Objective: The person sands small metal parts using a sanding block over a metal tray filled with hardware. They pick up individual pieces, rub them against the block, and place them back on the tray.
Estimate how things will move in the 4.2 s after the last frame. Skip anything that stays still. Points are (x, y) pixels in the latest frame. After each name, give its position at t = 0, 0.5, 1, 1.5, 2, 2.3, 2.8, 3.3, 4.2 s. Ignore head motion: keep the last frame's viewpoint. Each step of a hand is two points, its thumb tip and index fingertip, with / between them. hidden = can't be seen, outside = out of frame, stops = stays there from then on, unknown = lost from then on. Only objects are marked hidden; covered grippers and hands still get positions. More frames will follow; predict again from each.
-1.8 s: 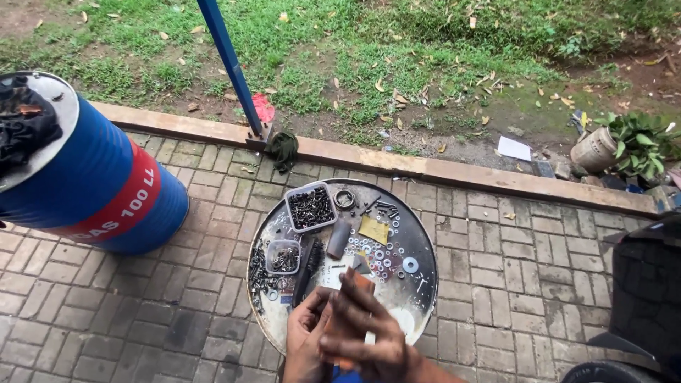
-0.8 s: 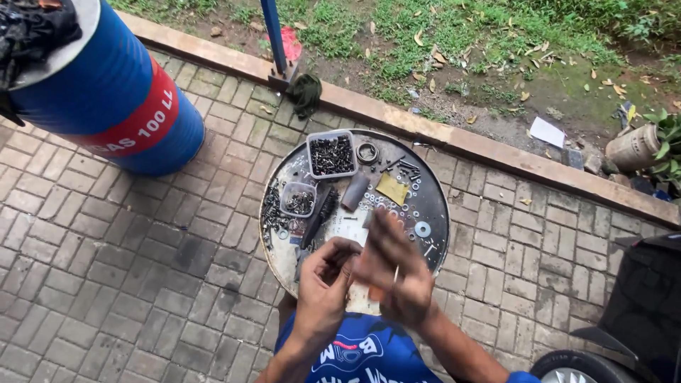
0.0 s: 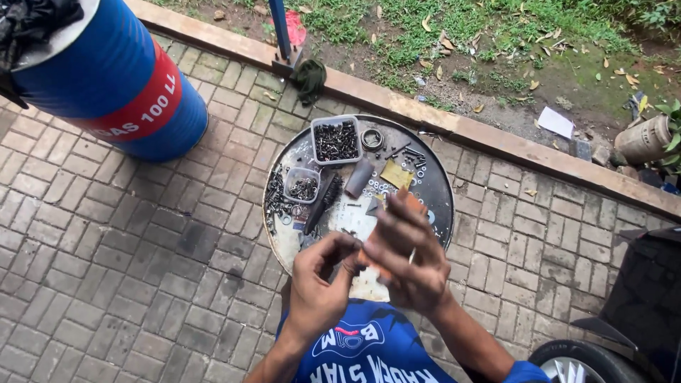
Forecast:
orange sanding block: (394, 236) (381, 268) (419, 226) (377, 280) (370, 296) (370, 297) (380, 281) (388, 249) (383, 252)
small metal part: (360, 253) (360, 258) (367, 261) (359, 264) (358, 256) (357, 254) (365, 254) (360, 247) (364, 240)
left hand: (360, 253)/(362, 258) (364, 256)/(367, 261) (366, 259)/(367, 262) (363, 259)/(361, 259) (356, 250)/(359, 251) (355, 249)/(360, 252) (359, 246)/(361, 251) (354, 244)/(359, 244) (365, 235)/(367, 238)
right hand: (382, 285)/(364, 251) (385, 310)/(359, 280) (417, 254)/(402, 219) (359, 321)/(355, 295) (355, 311)/(352, 295) (354, 302)/(350, 295) (355, 292)/(356, 286) (395, 255)/(384, 227) (373, 270)/(368, 255)

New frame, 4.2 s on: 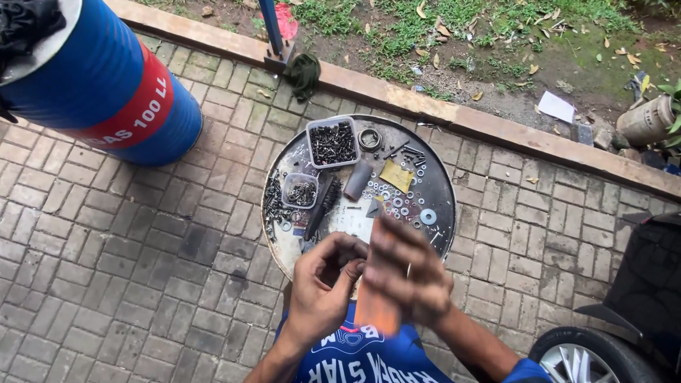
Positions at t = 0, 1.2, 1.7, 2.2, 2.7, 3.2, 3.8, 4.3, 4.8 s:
orange sanding block: (384, 277) (384, 271) (416, 259) (393, 267) (386, 298) (326, 318) (304, 254) (298, 245) (364, 210)
small metal part: (364, 263) (366, 256) (371, 250) (368, 260) (362, 282) hidden hidden (315, 208) (318, 203)
left hand: (365, 258)/(366, 260) (365, 256)/(366, 261) (366, 250)/(368, 260) (368, 263)/(366, 280) (361, 278)/(368, 279) (326, 264)/(329, 264) (318, 222)/(320, 229) (318, 205)/(322, 213) (314, 202)/(319, 204)
right hand: (375, 295)/(368, 281) (373, 295)/(367, 276) (418, 291)/(397, 249) (379, 293)/(373, 279) (374, 330)/(367, 309) (344, 338)/(316, 310) (305, 280)/(293, 243) (304, 269)/(304, 223) (356, 211)/(356, 191)

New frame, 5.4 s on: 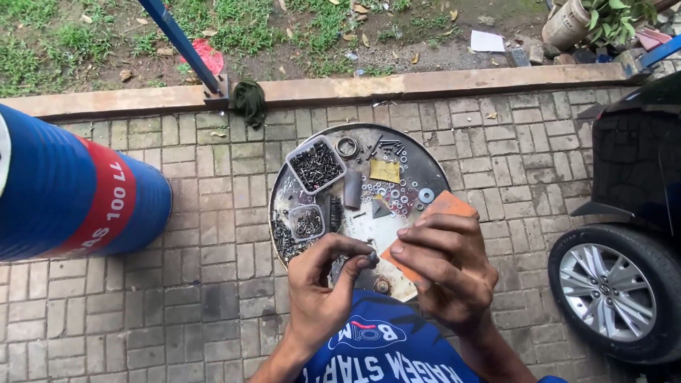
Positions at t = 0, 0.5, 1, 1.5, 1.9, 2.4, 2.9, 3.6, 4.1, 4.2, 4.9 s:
orange sanding block: (429, 236) (438, 237) (431, 239) (443, 257) (442, 272) (438, 287) (442, 292) (428, 288) (372, 231) (371, 236) (362, 241)
small metal part: (372, 257) (380, 253) (378, 256) (384, 269) (385, 285) (382, 300) (380, 304) (372, 295) (301, 256) (305, 254) (324, 244)
left hand: (365, 254)/(367, 254) (372, 253)/(373, 253) (369, 254)/(370, 253) (373, 271)/(379, 268) (375, 286)/(380, 285) (371, 299)/(377, 300) (373, 301)/(377, 301) (365, 295)/(368, 295) (301, 260)/(301, 255) (304, 259)/(302, 253) (326, 250)/(325, 242)
right hand: (405, 265)/(395, 253) (415, 257)/(397, 251) (401, 261)/(395, 254) (415, 277)/(402, 268) (409, 293)/(402, 286) (403, 306)/(398, 301) (420, 319)/(408, 306) (408, 313)/(399, 303) (365, 232)/(359, 227) (362, 240)/(358, 233) (325, 243)/(340, 225)

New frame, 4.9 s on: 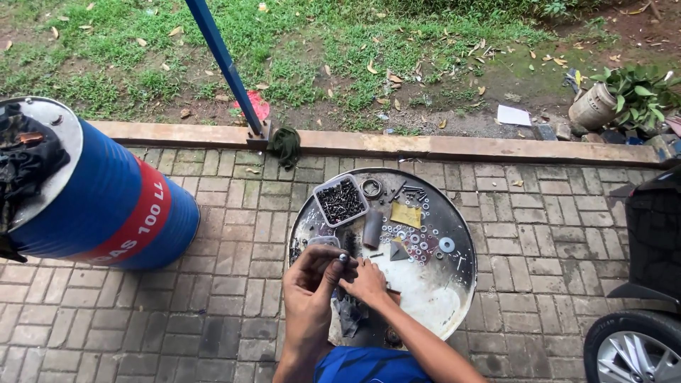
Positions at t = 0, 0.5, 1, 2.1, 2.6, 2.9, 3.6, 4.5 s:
orange sanding block: (378, 283) (379, 288) (387, 291) (466, 254) (462, 257) (465, 256) (478, 249) (481, 236)
small metal part: (343, 257) (357, 269) (340, 278) (426, 293) (440, 278) stops
left hand: (345, 263)/(344, 257) (358, 272)/(358, 266) (342, 278)/(341, 275) (424, 288)/(420, 287) (437, 277)/(433, 273) (442, 278)/(442, 274) (439, 283)/(440, 278) (429, 281)/(436, 276)
right hand: (340, 279)/(356, 264) (349, 278)/(356, 276) (389, 294)/(384, 291) (482, 264)/(451, 243) (463, 253)/(462, 244) (464, 265)/(462, 253) (492, 278)/(473, 283) (461, 272)/(455, 272)

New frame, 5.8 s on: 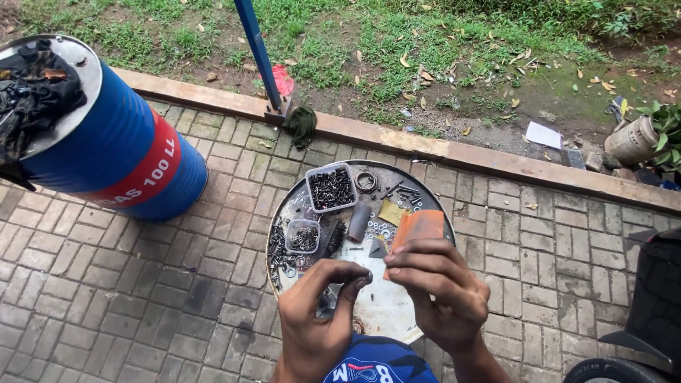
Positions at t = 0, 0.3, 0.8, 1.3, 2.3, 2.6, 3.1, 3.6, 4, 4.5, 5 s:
orange sanding block: (415, 243) (400, 241) (407, 244) (389, 243) (372, 272) (383, 255) (379, 265) (376, 279) (389, 252) (387, 255) (389, 262)
small metal part: (368, 278) (361, 272) (360, 269) (348, 269) (342, 264) (346, 267) (346, 263) (351, 262) (350, 262) (350, 262) (350, 269)
left hand: (362, 277)/(365, 276) (359, 272)/(361, 269) (359, 268)/(359, 264) (351, 265)/(355, 263) (339, 265)/(347, 267) (340, 266)/(346, 264) (342, 263)/(346, 261) (351, 265)/(357, 268) (344, 265)/(352, 264) (343, 264)/(355, 273) (343, 266)/(353, 275)
right hand: (396, 275)/(390, 274) (387, 287)/(370, 277) (395, 287)/(371, 273) (381, 284)/(357, 272) (376, 308)/(345, 296) (384, 305)/(351, 290) (365, 290)/(354, 286) (371, 312)/(349, 299) (380, 294)/(357, 278) (378, 301)/(352, 288) (386, 310)/(353, 295)

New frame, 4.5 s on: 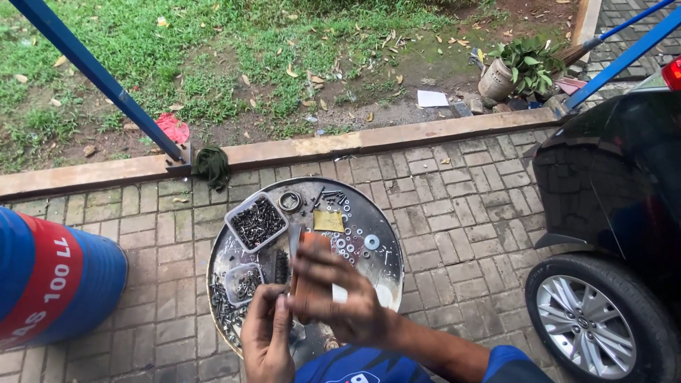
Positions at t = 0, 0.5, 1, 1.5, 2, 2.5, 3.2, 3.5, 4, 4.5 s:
orange sanding block: (312, 277) (314, 284) (311, 295) (310, 305) (309, 308) (317, 315) (323, 272) (325, 248) (323, 268) (316, 270)
small metal part: (286, 296) (287, 303) (286, 299) hidden hidden hidden (305, 308) (310, 304) (306, 303) (300, 304)
left hand: (279, 301)/(295, 303) (279, 304)/(293, 307) (283, 303)/(293, 297) (304, 309)/(298, 300) (294, 309)/(295, 298) (290, 310)/(299, 306) (302, 310)/(312, 309) (304, 304)/(307, 305) (303, 305)/(305, 305) (299, 308)/(307, 308)
right hand: (318, 325)/(289, 326) (326, 332)/(291, 333) (320, 331)/(291, 333) (320, 331)/(294, 334) (322, 334)/(292, 340) (331, 351)/(301, 348) (325, 333)/(307, 327) (337, 288)/(310, 275) (326, 324)/(308, 320) (322, 322)/(299, 318)

